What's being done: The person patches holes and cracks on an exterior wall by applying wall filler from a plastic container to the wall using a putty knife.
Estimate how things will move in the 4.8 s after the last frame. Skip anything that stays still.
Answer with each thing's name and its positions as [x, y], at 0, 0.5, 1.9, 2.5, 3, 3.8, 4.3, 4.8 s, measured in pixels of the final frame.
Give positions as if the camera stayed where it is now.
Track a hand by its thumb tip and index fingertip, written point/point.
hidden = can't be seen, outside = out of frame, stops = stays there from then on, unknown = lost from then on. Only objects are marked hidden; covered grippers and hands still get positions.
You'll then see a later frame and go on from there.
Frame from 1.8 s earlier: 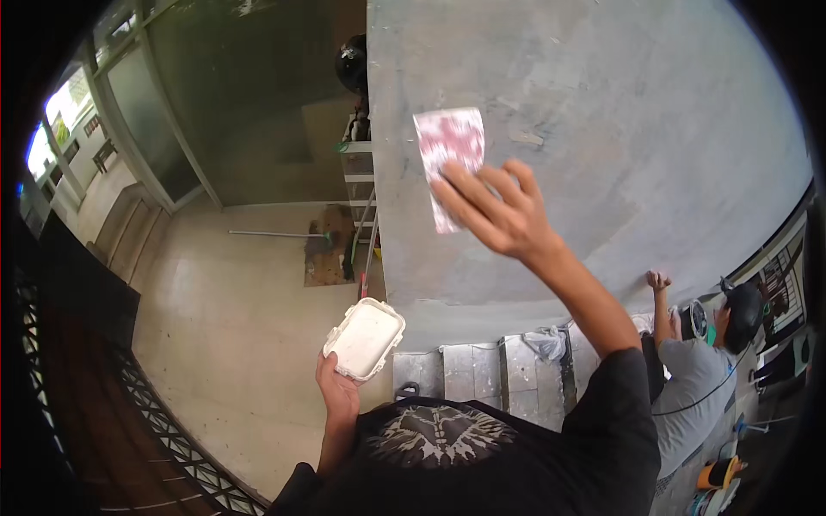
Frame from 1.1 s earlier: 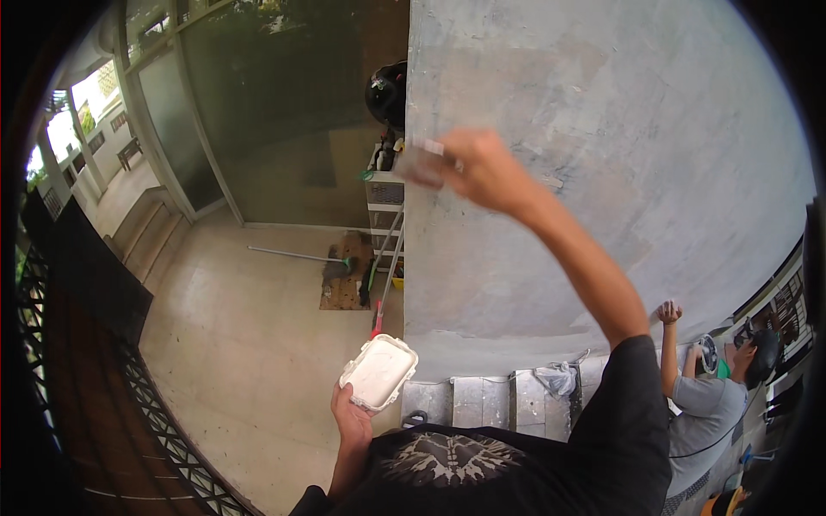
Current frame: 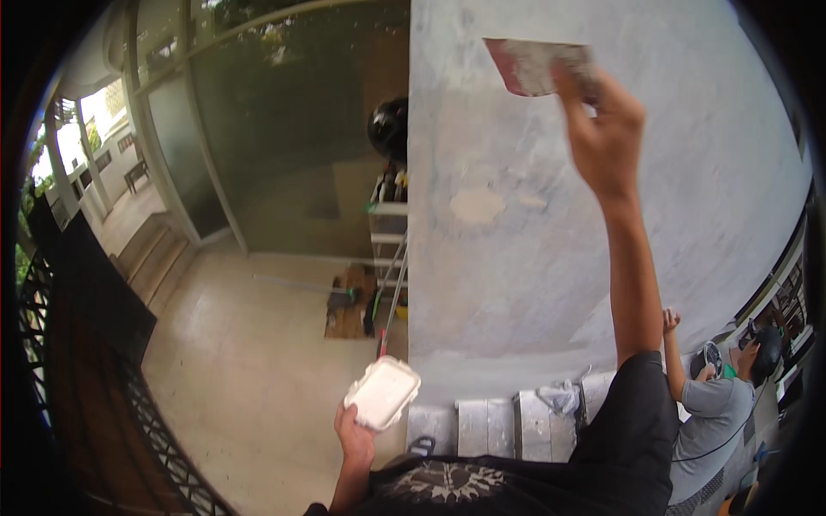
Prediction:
red putty knife: [539, 68] [482, 379] [489, 406] [496, 380] [507, 374] [524, 384] [515, 379] [513, 376]
white plastic filler container: [382, 393] [394, 386] [456, 407] [455, 386] [457, 378] [461, 399] [464, 412] [465, 416]
left hand: [352, 406]/[354, 387] [359, 396]/[357, 370] [433, 408]/[432, 391] [434, 386]/[434, 374] [435, 382]/[434, 369] unknown
right hand: [558, 71]/[559, 78] [498, 388]/[497, 379] [503, 407]/[499, 407] [515, 380]/[508, 379] [529, 380]/[523, 378] [544, 393]/[540, 389] [536, 388]/[532, 383] [533, 385]/[530, 380]

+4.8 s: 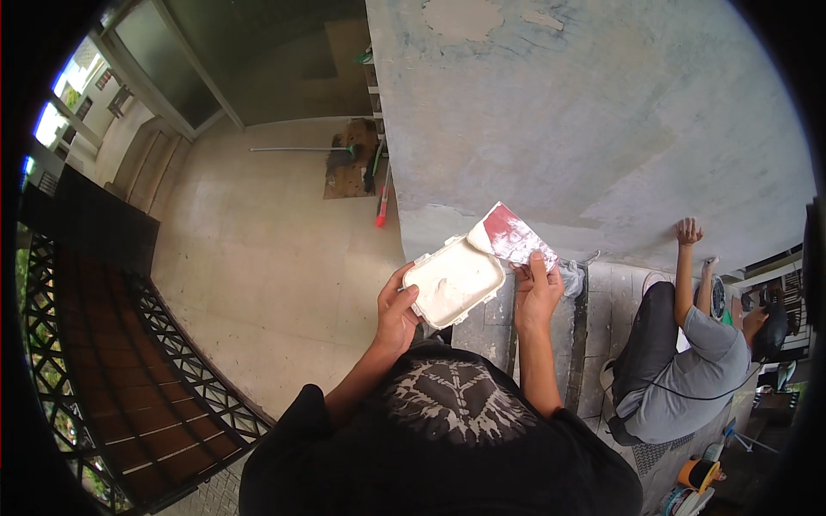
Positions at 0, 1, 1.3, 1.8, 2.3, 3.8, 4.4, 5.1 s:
red putty knife: [514, 240] [515, 254] [526, 252] [504, 258] [509, 262] [512, 261] [580, 167] outside
white plastic filler container: [453, 281] [457, 272] [452, 264] [452, 239] [449, 233] [452, 245] [422, 251] [335, 267]
left hand: [412, 286]/[414, 262] [427, 278]/[425, 254] [416, 271]/[416, 250] [422, 253]/[415, 230] [419, 246]/[412, 225] [419, 250]/[424, 238] [390, 260]/[396, 244] [307, 292]/[313, 276]
right hand: [536, 254]/[533, 248] [540, 270]/[536, 261] [549, 274]/[547, 267] [525, 278]/[527, 271] [529, 278]/[529, 271] [537, 276]/[539, 265] [605, 202]/[599, 186] [562, 23]/outside

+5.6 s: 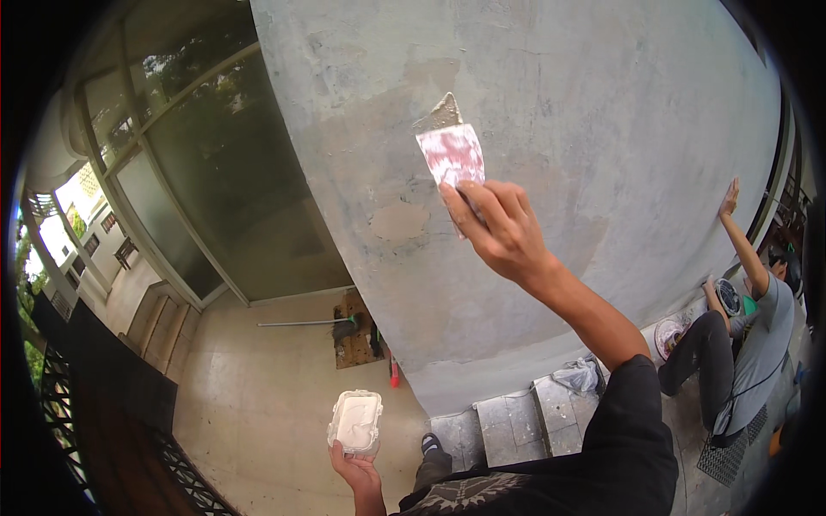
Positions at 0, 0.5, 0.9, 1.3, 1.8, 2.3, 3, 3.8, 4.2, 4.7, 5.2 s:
red putty knife: [456, 165] [448, 189] [467, 90] [460, 203] [459, 178] [476, 112] [442, 132] [462, 204] [430, 87] [443, 225] [485, 166]
white plastic filler container: [355, 423] [372, 417] [376, 398] [386, 397] [388, 395] [389, 395] [390, 397] [381, 400] stops
left hand: [333, 445]/[335, 432] [347, 435]/[353, 422] [348, 416]/[354, 403] [355, 409]/[364, 396] [357, 405]/[368, 392] [358, 406]/[369, 392] [358, 409]/[369, 395] [352, 412]/[361, 399] stops
right hand: [466, 211]/[448, 185] [457, 228]/[440, 203] [483, 131]/[460, 103] [479, 238]/[460, 218] [463, 214]/[444, 192] [481, 145]/[468, 127] [453, 171]/[428, 152] [469, 229]/[452, 215] [454, 123]/[431, 107] [458, 241]/[443, 229] [490, 198]/[475, 183]

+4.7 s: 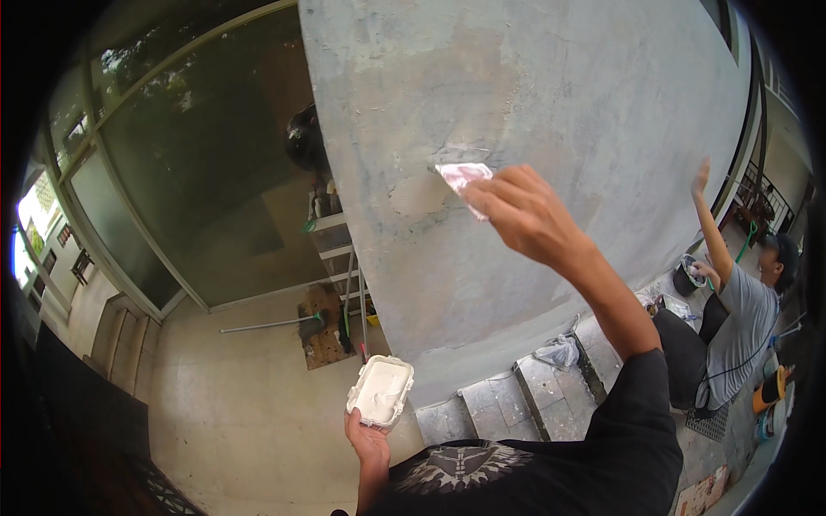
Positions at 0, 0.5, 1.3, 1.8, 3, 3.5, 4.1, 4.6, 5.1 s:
red putty knife: [469, 182] [499, 128] [487, 120] [499, 39] [546, 90] [541, 165] [542, 58] [570, 27] [547, 192]
white plastic filler container: [381, 391] [382, 393] [375, 409] [390, 395] [388, 390] [380, 395] stops
left hand: [352, 411]/[356, 393] [353, 414]/[358, 395] [348, 429]/[349, 413] [361, 418]/[362, 398] [358, 409]/[359, 393] [351, 412]/[355, 396] stops
right hand: [484, 200]/[471, 186] [504, 161]/[491, 143] [494, 144]/[484, 136] [510, 82]/[494, 60] [545, 120]/[545, 107] [546, 189]/[538, 176] [542, 89]/[535, 79] [572, 63]/[564, 49] [553, 213]/[544, 200]

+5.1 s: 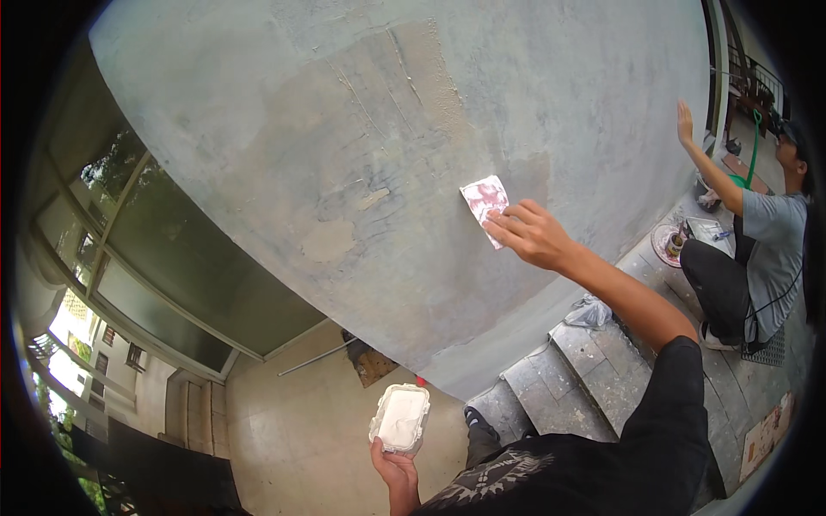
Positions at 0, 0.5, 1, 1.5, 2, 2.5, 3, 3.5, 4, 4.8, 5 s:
red putty knife: [489, 205] [420, 42] [425, 58] [498, 168] [468, 101] [428, 6] [502, 186] [459, 35] [480, 93] [476, 134] [490, 159]
white plastic filler container: [400, 418] [404, 420] [401, 413] [409, 417] [410, 411] [409, 408] [410, 417] [416, 414] [412, 403] [405, 403] [406, 400]
left hand: [375, 439]/[379, 422] [380, 443]/[384, 425] [376, 437]/[378, 419] [384, 438]/[387, 422] [384, 433]/[387, 415] [383, 432]/[387, 414] [384, 437]/[389, 420] [390, 435]/[394, 417] [383, 423]/[390, 406] stops
right hand: [503, 223]/[486, 216] [442, 69]/[427, 64] [453, 86]/[433, 80] [514, 175]/[500, 171] [492, 136]/[471, 126] [462, 33]/[443, 23] [517, 208]/[499, 200] [476, 56]/[463, 47] [508, 111]/[494, 104] [501, 144]/[482, 139] [514, 165]/[498, 162]

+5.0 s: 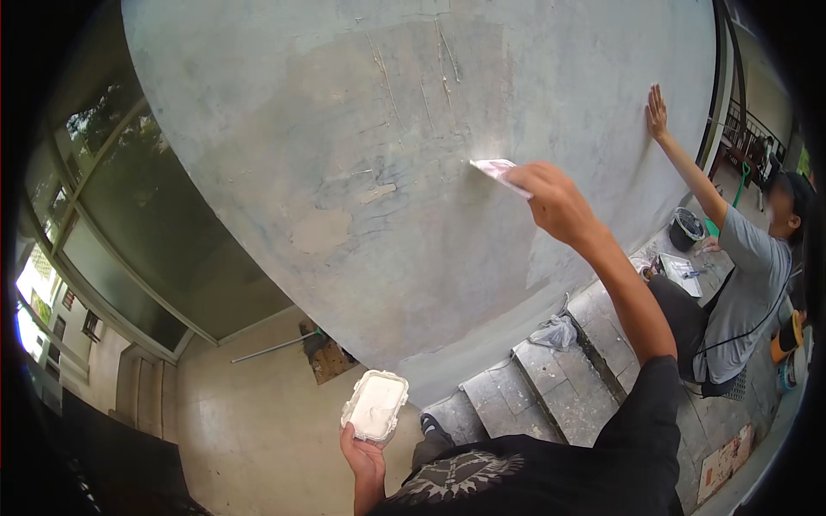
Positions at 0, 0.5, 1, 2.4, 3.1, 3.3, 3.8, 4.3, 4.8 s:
red putty knife: [501, 174] [553, 108] [500, 51] [508, 108] [528, 157] [521, 83] [360, 67] [404, 153] [430, 169]
white plastic filler container: [374, 406] [365, 418] [366, 439] [373, 433] stops
left hand: [347, 426]/[351, 408] [337, 440]/[343, 422] [343, 463]/[343, 447] [346, 457]/[349, 439] stops
right hand: [523, 185]/[508, 179] [564, 113]/[560, 112] [500, 53]/[501, 45] [535, 128]/[513, 120] [548, 176]/[535, 161] [527, 97]/[524, 91] [377, 92]/[367, 88] [415, 175]/[409, 167] [440, 201]/[435, 191]

